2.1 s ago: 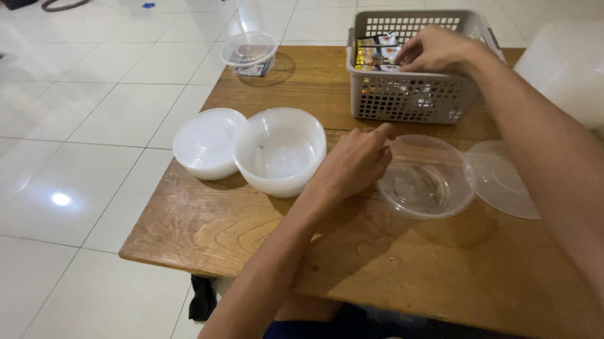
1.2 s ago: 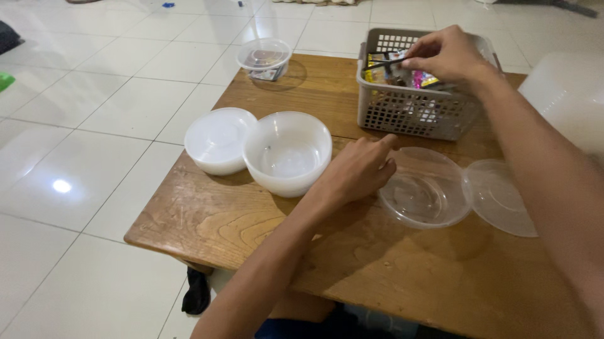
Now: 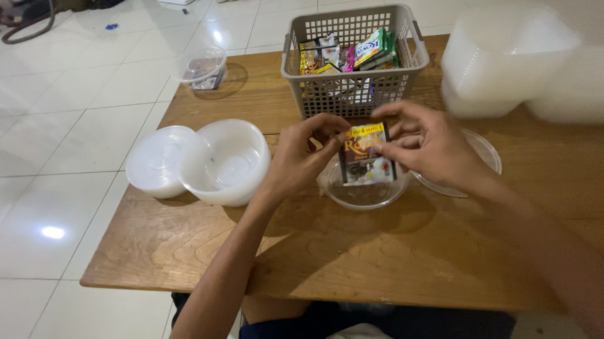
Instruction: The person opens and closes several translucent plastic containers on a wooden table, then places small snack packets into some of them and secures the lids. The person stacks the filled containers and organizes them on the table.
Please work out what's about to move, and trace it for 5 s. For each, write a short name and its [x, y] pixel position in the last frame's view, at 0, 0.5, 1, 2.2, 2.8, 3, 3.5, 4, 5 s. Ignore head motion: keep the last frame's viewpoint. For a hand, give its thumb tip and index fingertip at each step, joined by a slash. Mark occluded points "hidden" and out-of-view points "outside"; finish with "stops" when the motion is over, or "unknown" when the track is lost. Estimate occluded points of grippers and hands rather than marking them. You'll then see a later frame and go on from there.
clear round plastic lid: [477, 155] [477, 155] [477, 155] [455, 159] [455, 98] [433, 115] [367, 169] [370, 174] [373, 168]
black and yellow snack packet: [367, 154] [363, 178] [356, 181] [366, 185] stops
left hand: [340, 138]/[345, 128] [335, 147]/[331, 131] [333, 152]/[333, 139] [338, 149]/[329, 136] [364, 145]/[357, 119] [368, 146]/[358, 118] [338, 127]/[344, 119] [339, 137]/[342, 122] [339, 136]/[345, 129]
right hand: [377, 147]/[374, 121] [370, 175]/[366, 160] [364, 199]/[361, 189] [437, 193]/[427, 123] [542, 117]/[467, 25] [471, 129]/[415, 56] [409, 123]/[401, 109] [395, 135]/[395, 128] [393, 138]/[388, 129]

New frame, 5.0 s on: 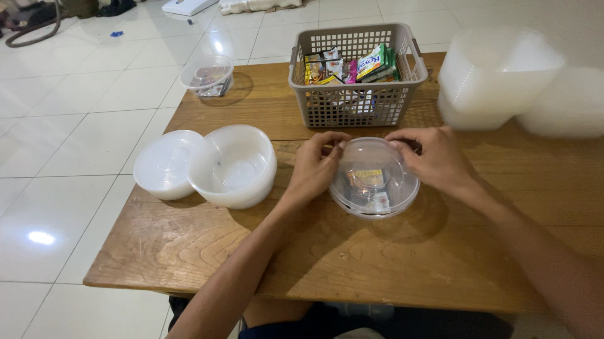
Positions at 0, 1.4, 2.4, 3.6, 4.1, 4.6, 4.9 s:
clear round plastic container: [374, 184] [372, 190] [383, 193] [320, 176] [191, 68] [174, 42] [171, 43]
clear round plastic lid: [374, 175] [374, 183] [379, 184] [335, 169] [189, 53] [172, 32] [167, 34]
black and yellow snack packet: [369, 189] [365, 194] [373, 190] [324, 178] [193, 74] [178, 47] [173, 45]
left hand: [342, 143]/[348, 137] [364, 225]/[354, 140] [368, 211]/[372, 152] [288, 153]/[292, 135] [161, 62]/[151, 52] [160, 48]/[149, 38] [159, 49]/[152, 42]
right hand: [394, 146]/[389, 138] [393, 229]/[372, 139] [387, 223]/[370, 145] [376, 161]/[365, 121] [237, 42]/[240, 29] [210, 35]/[216, 24] [203, 37]/[209, 26]

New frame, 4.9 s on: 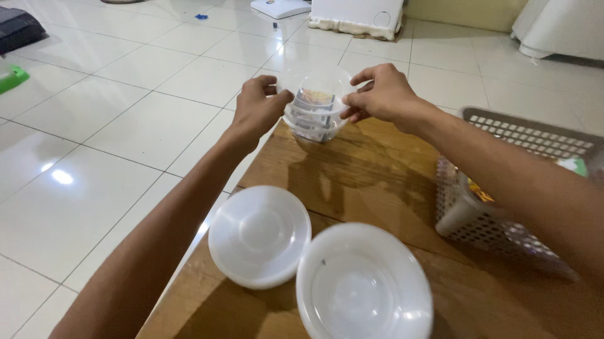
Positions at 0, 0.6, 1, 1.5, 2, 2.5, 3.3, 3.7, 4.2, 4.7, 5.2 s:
clear round plastic container: [315, 100] [310, 100] [311, 96] [348, 136] stops
clear round plastic lid: [315, 89] [309, 90] [311, 85] [351, 127] stops
black and yellow snack packet: [314, 102] [312, 105] [311, 100] [342, 143] stops
clear round plastic container: [363, 287] [363, 287] [363, 287] [363, 287] [404, 273] outside outside outside outside outside outside
left hand: [289, 97]/[277, 80] [291, 101]/[274, 85] [291, 94]/[267, 79] [314, 230]/[297, 221] [373, 255]/[357, 233] outside/[564, 328] outside/[519, 308] outside outside/[558, 308] outside/[553, 315] outside/[555, 321]
right hand: [350, 97]/[356, 81] [340, 101]/[350, 86] [339, 97]/[352, 72] [370, 242]/[380, 221] [496, 268]/[486, 244] outside outside outside/[589, 322] outside outside outside/[601, 328]

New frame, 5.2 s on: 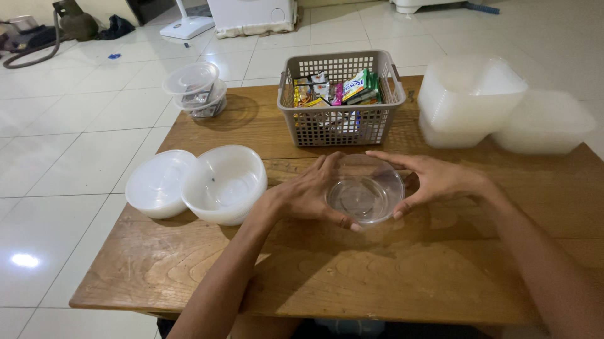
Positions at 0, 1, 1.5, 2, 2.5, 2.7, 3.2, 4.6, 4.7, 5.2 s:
clear round plastic container: [364, 190] [359, 187] [358, 189] [351, 188] [349, 196] stops
black and yellow snack packet: hidden hidden hidden hidden hidden hidden [322, 97] [351, 145] [350, 146] [355, 155]
left hand: [350, 233]/[338, 156] [399, 269]/[388, 162] [401, 280]/[385, 194] [371, 272]/[364, 218] [320, 263]/[330, 246] [317, 172]/[315, 159] [326, 149]/[325, 147] [336, 150]/[331, 132] [340, 151]/[339, 141] [347, 160]/[349, 150]
right hand: [395, 222]/[365, 152] [397, 217]/[363, 147] [391, 188]/[367, 148] [363, 199]/[355, 152] [365, 169]/[364, 142] [373, 139]/[372, 130] [336, 102]/[341, 91] [369, 148]/[365, 141] [367, 153]/[362, 145] [362, 162]/[359, 141]

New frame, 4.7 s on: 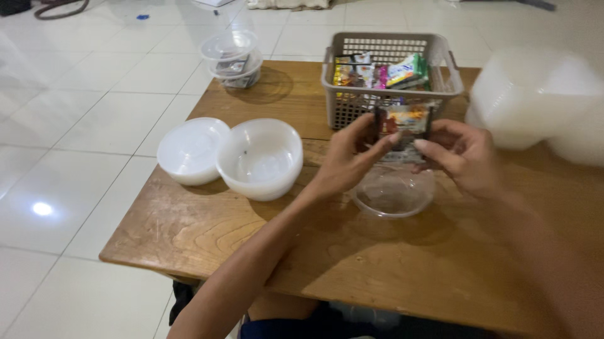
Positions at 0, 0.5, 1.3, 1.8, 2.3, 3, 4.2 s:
black and yellow snack packet: [403, 135] [408, 145] [404, 143] [411, 131] [411, 147] [417, 144] [403, 147]
left hand: [394, 139]/[391, 128] [402, 149]/[402, 138] [394, 137]/[397, 128] [400, 152]/[398, 104] [389, 150]/[398, 136] [399, 150]/[401, 139] [385, 132]/[387, 116]
right hand: [419, 144]/[414, 135] [415, 153]/[414, 130] [431, 141]/[417, 138] [425, 152]/[438, 105] [414, 155]/[416, 139] [430, 142]/[432, 125] [423, 152]/[409, 149]

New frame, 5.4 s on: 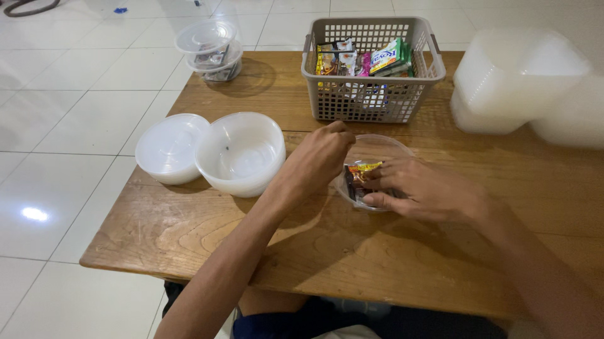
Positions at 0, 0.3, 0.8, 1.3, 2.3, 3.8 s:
clear round plastic lid: [170, 145] [170, 145] [170, 145] [179, 142] [303, 109] [376, 172]
left hand: [343, 148]/[350, 144] [337, 152]/[350, 146] [295, 109]/[298, 95] [194, 154]/[152, 127] [312, 187]/[275, 75] [333, 145]/[338, 137]
right hand: [367, 201]/[365, 190] [364, 207]/[362, 185] [370, 187]/[366, 157] [377, 176]/[375, 146] [403, 139]/[393, 120] [404, 146]/[404, 136]

